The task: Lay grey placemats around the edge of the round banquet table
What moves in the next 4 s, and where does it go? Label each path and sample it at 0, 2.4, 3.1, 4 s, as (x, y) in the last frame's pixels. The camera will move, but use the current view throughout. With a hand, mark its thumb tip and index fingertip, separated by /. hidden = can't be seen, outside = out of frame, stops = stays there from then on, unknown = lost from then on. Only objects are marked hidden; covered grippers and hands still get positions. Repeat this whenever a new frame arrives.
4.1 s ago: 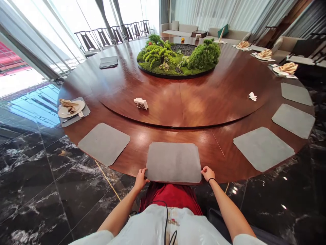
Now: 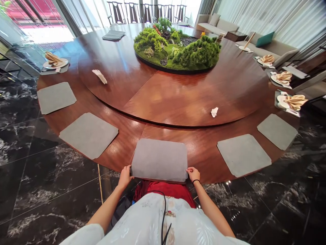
grey placemat: (160, 160) (170, 161) stops
grey placemat: (243, 154) (236, 157) (223, 159) (215, 162)
left hand: (132, 177)/(132, 166) (224, 168)/(219, 165) (222, 184)/(212, 173) (232, 173)/(224, 165)
right hand: (187, 170)/(188, 170) (263, 160)/(260, 158) (255, 162)/(253, 160) (272, 169)/(270, 166)

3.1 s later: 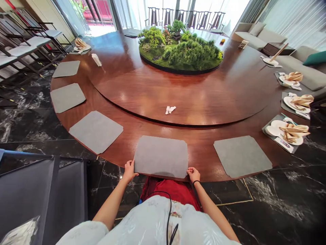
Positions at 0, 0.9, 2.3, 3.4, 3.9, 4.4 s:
grey placemat: (161, 157) (154, 157) stops
grey placemat: (242, 156) (242, 156) (238, 160) (233, 161) (233, 163) (240, 163)
left hand: (137, 173)/(135, 160) (154, 169)/(152, 159) (218, 170)/(216, 173) (217, 184)/(209, 177) (216, 185)/(206, 179) unknown
right hand: (188, 171)/(189, 170) (202, 186)/(201, 182) (262, 164)/(261, 163) (257, 164)/(256, 164) (258, 167)/(259, 166) (262, 170)/(260, 166)

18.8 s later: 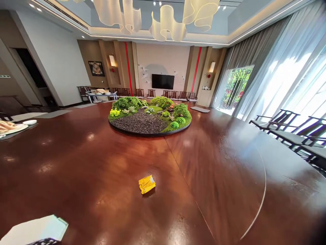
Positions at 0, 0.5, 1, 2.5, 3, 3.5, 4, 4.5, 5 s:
wooden turntable with moss garden: (150, 121) (164, 117) (163, 122) hidden (167, 121) (163, 120) (159, 120) stops
grey placemat: (200, 109) (200, 109) (200, 109) (200, 109) (200, 109) (200, 109) (200, 109) (208, 184) outside

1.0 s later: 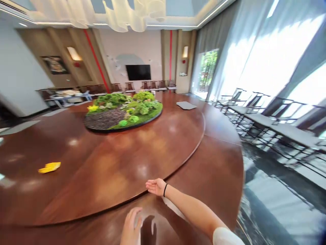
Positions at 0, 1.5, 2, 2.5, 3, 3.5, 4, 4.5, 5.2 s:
wooden turntable with moss garden: (125, 116) hidden (132, 114) (128, 114) (123, 115) stops
grey placemat: (186, 105) (186, 105) (186, 105) (186, 105) (186, 105) (153, 149) (116, 203) outside outside

